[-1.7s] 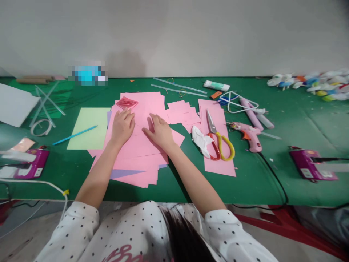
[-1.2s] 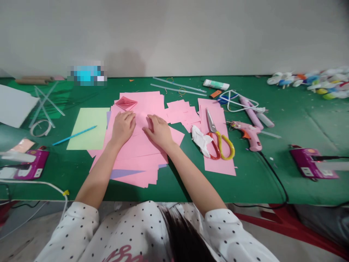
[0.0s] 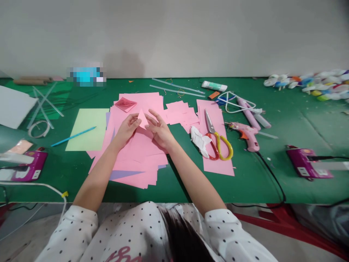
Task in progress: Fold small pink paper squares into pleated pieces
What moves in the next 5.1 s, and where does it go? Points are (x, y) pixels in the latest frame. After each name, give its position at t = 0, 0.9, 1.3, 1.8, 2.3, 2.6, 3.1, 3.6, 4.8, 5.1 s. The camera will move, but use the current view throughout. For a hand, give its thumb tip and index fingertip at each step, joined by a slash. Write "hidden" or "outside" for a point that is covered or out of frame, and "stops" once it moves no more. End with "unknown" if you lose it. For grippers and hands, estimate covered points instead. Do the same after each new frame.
pink paper strip: (143, 132) (139, 139) (140, 139) (142, 138) (141, 137) (140, 138) (141, 138) (141, 140) stops
left hand: (141, 119)/(142, 116) (144, 124)/(140, 125) (146, 125)/(142, 125) (147, 127)/(145, 127) (146, 125)/(145, 126) (144, 124)/(144, 117) (146, 126)/(144, 118) (147, 126)/(146, 118) (148, 127)/(146, 128) (149, 128)/(147, 130)
right hand: (145, 125)/(148, 109) (144, 123)/(143, 115) (145, 123)/(145, 125) (147, 120)/(150, 123) (149, 118)/(150, 123) (149, 118)/(150, 123) (150, 117)/(151, 123) (151, 116)/(152, 122) stops

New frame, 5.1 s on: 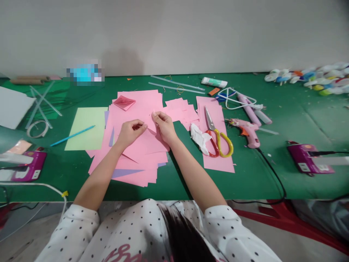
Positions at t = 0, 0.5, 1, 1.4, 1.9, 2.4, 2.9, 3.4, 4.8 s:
pink paper strip: (141, 139) (141, 140) (142, 141) (141, 142) (141, 143) (142, 144) (140, 144) (139, 134) (135, 129)
left hand: (148, 126)/(146, 128) (149, 126)/(147, 131) (151, 128)/(147, 132) (149, 125)/(148, 127) (149, 126)/(148, 126) (151, 127)/(148, 132) (151, 127)/(144, 135) (152, 118)/(146, 126) (152, 114)/(147, 121)
right hand: (152, 113)/(153, 119) (152, 112)/(150, 118) (154, 112)/(152, 117) (149, 114)/(147, 117) (152, 114)/(152, 116) (150, 116)/(148, 118) (149, 116)/(147, 116) (150, 106)/(151, 108) (150, 102)/(150, 98)

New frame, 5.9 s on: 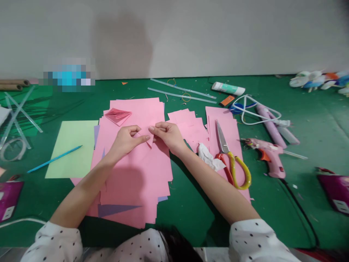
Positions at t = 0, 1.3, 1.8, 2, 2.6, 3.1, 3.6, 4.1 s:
pink paper strip: (136, 154) (134, 152) (137, 152) (139, 152) (140, 153) (143, 156) stops
left hand: (152, 137)/(138, 140) (146, 131)/(136, 140) (145, 130)/(135, 139) (142, 129)/(133, 138) (144, 133)/(137, 138) (145, 135)/(143, 136) (146, 135)/(144, 135) (144, 131)/(140, 136)
right hand: (148, 129)/(154, 132) (147, 131)/(150, 133) (146, 131)/(149, 134) (147, 131)/(149, 135) (144, 138)/(148, 142) stops

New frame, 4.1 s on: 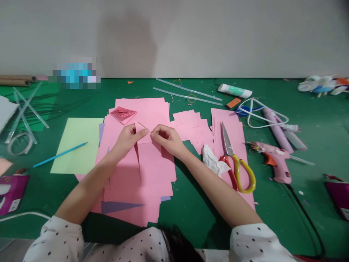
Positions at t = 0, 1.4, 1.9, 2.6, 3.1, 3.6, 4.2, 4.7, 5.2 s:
left hand: (149, 130)/(145, 134) (145, 124)/(138, 137) (150, 129)/(141, 136) (150, 131)/(145, 136) (147, 129)/(144, 135) (147, 129)/(144, 134) (150, 133)/(142, 136) (148, 132)/(139, 136) (149, 130)/(140, 136)
right hand: (150, 135)/(154, 139) (145, 139)/(155, 144) (144, 139)/(158, 143) (151, 132)/(163, 138) (153, 130)/(159, 137) (151, 131)/(166, 138) (154, 128)/(157, 132) (154, 129)/(158, 134) (147, 135)/(154, 141)

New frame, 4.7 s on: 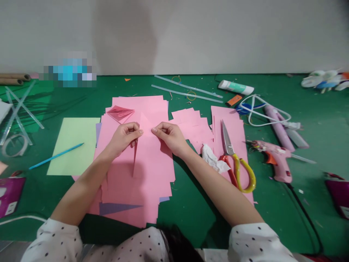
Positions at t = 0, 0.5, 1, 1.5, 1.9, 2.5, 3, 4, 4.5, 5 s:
pink paper strip: (148, 149) (146, 155) (145, 155) (146, 156) (146, 156) (145, 158) (145, 159) stops
left hand: (146, 132)/(137, 137) (146, 130)/(138, 137) (138, 124)/(131, 130) (125, 115)/(126, 126) (138, 123)/(138, 129) (143, 125)/(141, 132) (146, 128)/(142, 135) (143, 127)/(140, 128) (145, 128)/(141, 131) (152, 138)/(141, 142)
right hand: (151, 130)/(157, 134) (145, 136)/(152, 142) (144, 138)/(148, 142) (144, 140)/(150, 143) (144, 138)/(150, 142) (141, 136)/(147, 142) (143, 136)/(147, 142) (144, 136)/(150, 141) (142, 136)/(145, 139) (149, 128)/(152, 133)

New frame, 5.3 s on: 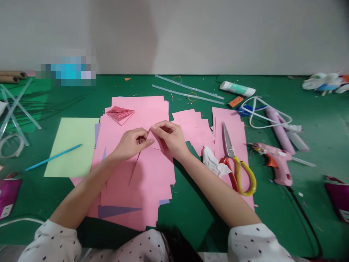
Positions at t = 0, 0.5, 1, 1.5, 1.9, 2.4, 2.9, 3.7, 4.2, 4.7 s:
left hand: (153, 141)/(142, 145) (154, 141)/(144, 146) (155, 142)/(147, 147) (153, 141)/(143, 146) (153, 142)/(144, 146) (152, 140)/(142, 145) (151, 138)/(139, 144) (150, 131)/(143, 136) (149, 131)/(140, 137) (147, 129)/(139, 136)
right hand: (151, 128)/(153, 130) (153, 127)/(153, 129) (157, 127)/(155, 130) (157, 122)/(156, 124) (154, 126)/(156, 130) (151, 130)/(157, 134) (151, 129)/(156, 134) (147, 133)/(155, 138) (147, 135)/(154, 140) (148, 134)/(152, 139)

